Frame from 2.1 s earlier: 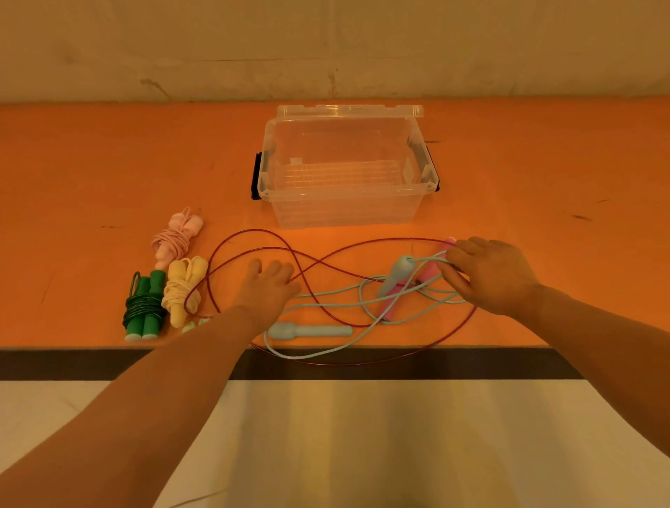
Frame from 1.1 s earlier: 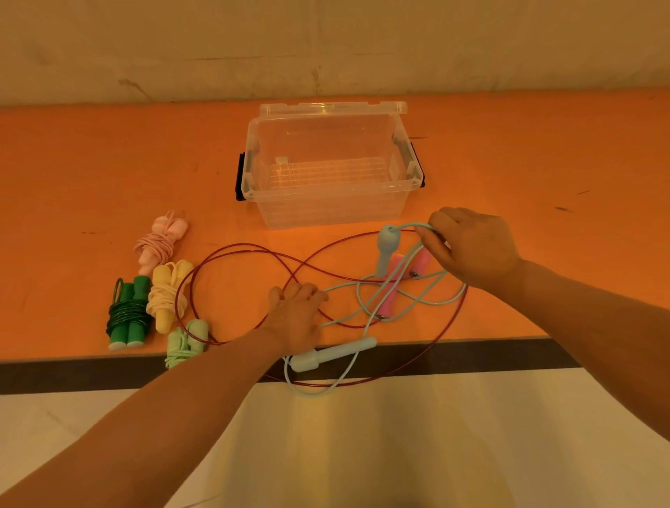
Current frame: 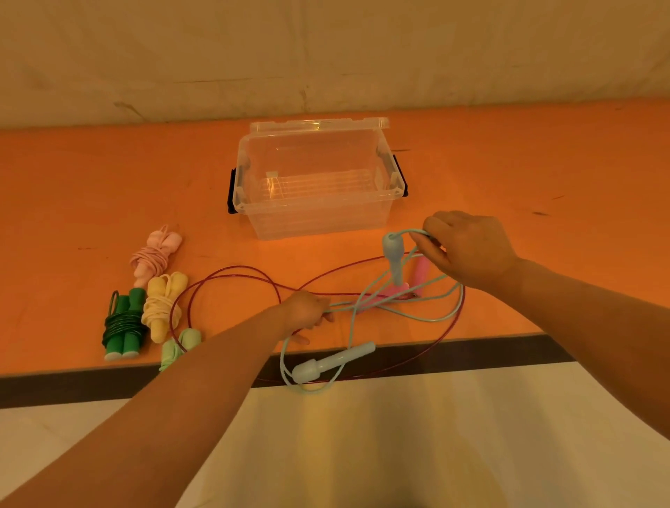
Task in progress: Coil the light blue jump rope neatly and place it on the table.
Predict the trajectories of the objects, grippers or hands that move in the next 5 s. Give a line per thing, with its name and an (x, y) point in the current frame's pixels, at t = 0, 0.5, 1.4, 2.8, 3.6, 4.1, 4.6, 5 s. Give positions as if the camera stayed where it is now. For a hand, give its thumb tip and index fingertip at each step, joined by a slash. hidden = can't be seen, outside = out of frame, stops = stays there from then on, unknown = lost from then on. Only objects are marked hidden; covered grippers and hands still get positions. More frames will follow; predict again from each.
light blue jump rope: (368, 304) (368, 314) (363, 307) (358, 308) (356, 315) (369, 308) (364, 316) (362, 275)
red jump rope with pink handles: (288, 290) (285, 300) (326, 273) (263, 293) (280, 287) stops
left hand: (330, 300)/(335, 321) (345, 340)/(332, 347) (293, 284)/(309, 262) (189, 295)/(175, 290) (318, 334)/(314, 318) (311, 305)/(305, 299) (378, 294)/(364, 313) (376, 258)/(361, 257)
right hand: (416, 229)/(435, 237) (405, 248)/(425, 253) (412, 274)/(429, 271) (407, 276)/(422, 266) (394, 308)/(396, 296) (409, 319)/(414, 310) (393, 327)/(402, 322) (413, 313)/(410, 300)

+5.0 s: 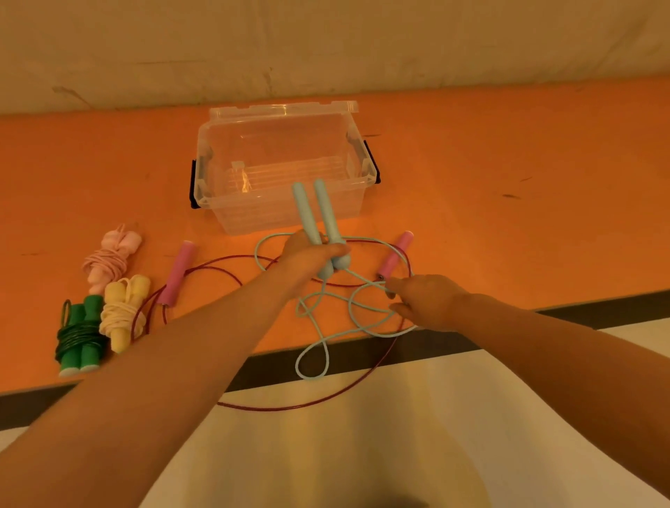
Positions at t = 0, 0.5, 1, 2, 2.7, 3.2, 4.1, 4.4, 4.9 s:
light blue jump rope: (335, 267) (285, 237) (281, 228) (207, 160) outside outside outside outside outside
left hand: (348, 248)/(333, 249) (293, 212)/(281, 213) (262, 208)/(267, 222) (224, 164)/(216, 137) outside outside outside outside outside
right hand: (388, 302)/(386, 289) (292, 257)/(296, 232) (284, 234)/(286, 245) (265, 198)/(273, 202) outside outside outside outside outside

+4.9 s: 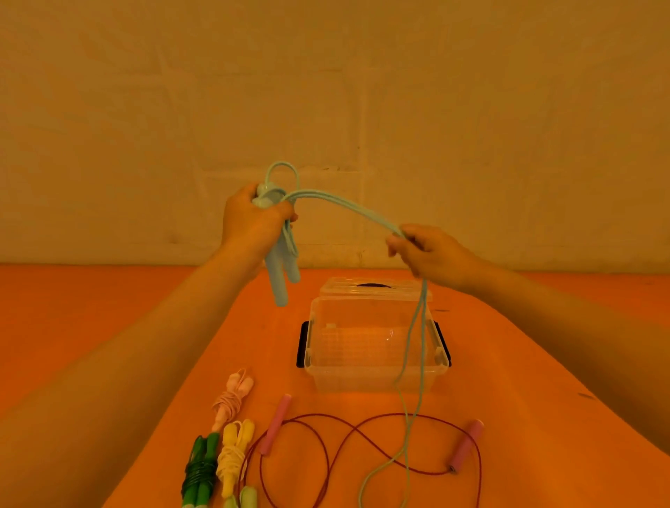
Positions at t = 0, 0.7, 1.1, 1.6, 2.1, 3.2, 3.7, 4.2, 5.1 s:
light blue jump rope: (281, 246) (298, 285) (303, 255) (342, 240) (276, 215) (275, 248) (336, 299) (332, 320) (353, 373)
left hand: (289, 208)/(284, 199) (325, 249)/(300, 241) (337, 243)/(307, 237) (369, 241)/(346, 217) (293, 202)/(272, 187) (298, 245)/(275, 234) (344, 301)/(336, 279) (343, 324)/(339, 300) (358, 328)/(343, 320)
right hand: (388, 238)/(389, 255) (382, 194)/(382, 201) (376, 208)/(375, 211) (365, 223)/(366, 225) (414, 232)/(416, 239) (385, 239)/(388, 236) (381, 334)/(384, 294) (346, 322)/(340, 312) (348, 389)/(349, 344)

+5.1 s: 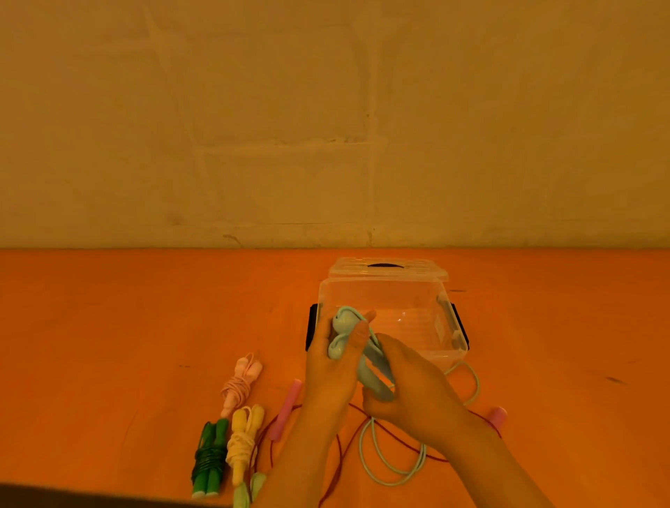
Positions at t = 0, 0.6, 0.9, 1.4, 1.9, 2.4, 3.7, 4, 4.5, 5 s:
light blue jump rope: (368, 364) (366, 387) (371, 394) (381, 407) (389, 405) (394, 408) (384, 396) (382, 390) (367, 415) (375, 406)
left hand: (374, 316)/(356, 306) (368, 410)/(367, 346) (375, 412)/(373, 355) (393, 435)/(376, 374) (402, 418)/(380, 382) (394, 418)/(395, 380) (374, 394)/(375, 375) (394, 412)/(388, 368) (368, 438)/(354, 401) (365, 412)/(366, 386)
right hand: (363, 382)/(363, 332) (372, 394)/(366, 352) (373, 407)/(363, 360) (391, 433)/(368, 379) (393, 419)/(382, 381) (391, 425)/(387, 391) (386, 400)/(377, 357) (402, 414)/(392, 382) (387, 422)/(373, 396) (385, 420)/(375, 378)

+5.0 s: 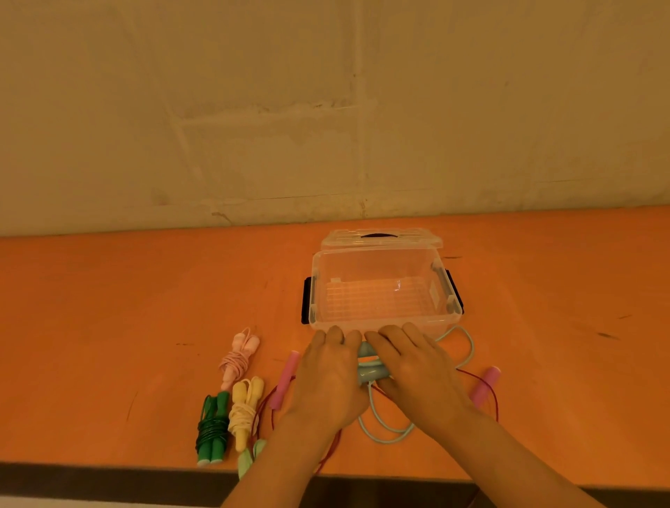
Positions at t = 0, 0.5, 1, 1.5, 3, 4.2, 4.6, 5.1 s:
light blue jump rope: (370, 369) (377, 364) (367, 349) (358, 338) (392, 376) (410, 385) (420, 392) (360, 326)
left hand: (359, 375)/(359, 350) (352, 372)/(351, 354) (335, 371)/(337, 333) (335, 357)/(325, 339) (383, 393)/(380, 360) (400, 403)/(400, 356) (405, 404)/(408, 361) (362, 345)/(347, 310)
right hand: (379, 381)/(369, 342) (411, 342)/(416, 342) (420, 335)/(413, 330) (426, 337)/(411, 322) (401, 335)/(406, 355) (415, 339)/(415, 356) (426, 344)/(428, 345) (429, 335)/(413, 324)

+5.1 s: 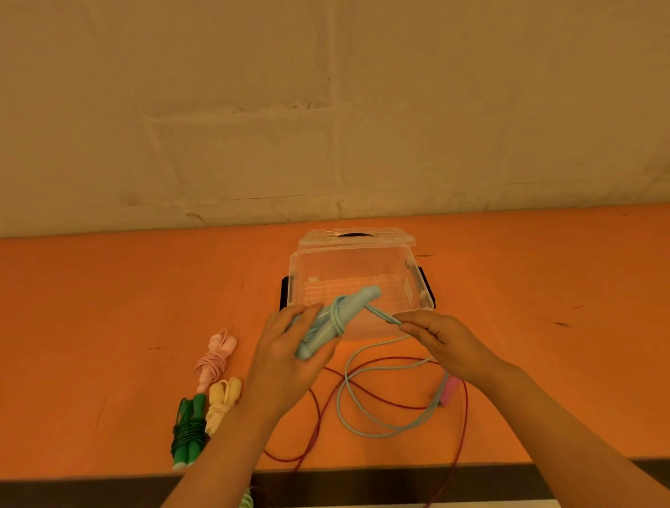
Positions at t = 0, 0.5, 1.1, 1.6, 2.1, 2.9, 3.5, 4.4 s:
light blue jump rope: (335, 319) (294, 303) (389, 370) (385, 354) (334, 310) (320, 311) (327, 314) (397, 369)
left hand: (337, 337)/(322, 304) (297, 317)/(286, 306) (386, 384)/(380, 363) (383, 366)/(377, 329) (339, 326)/(331, 300) (324, 322)/(312, 319) (332, 327)/(319, 329) (380, 392)/(385, 358)
right hand: (400, 326)/(385, 316) (381, 341)/(371, 327) (393, 321)/(384, 312) (414, 320)/(394, 305) (412, 322)/(406, 312) (383, 348)/(375, 332) (360, 372)/(355, 365) (397, 336)/(384, 334)

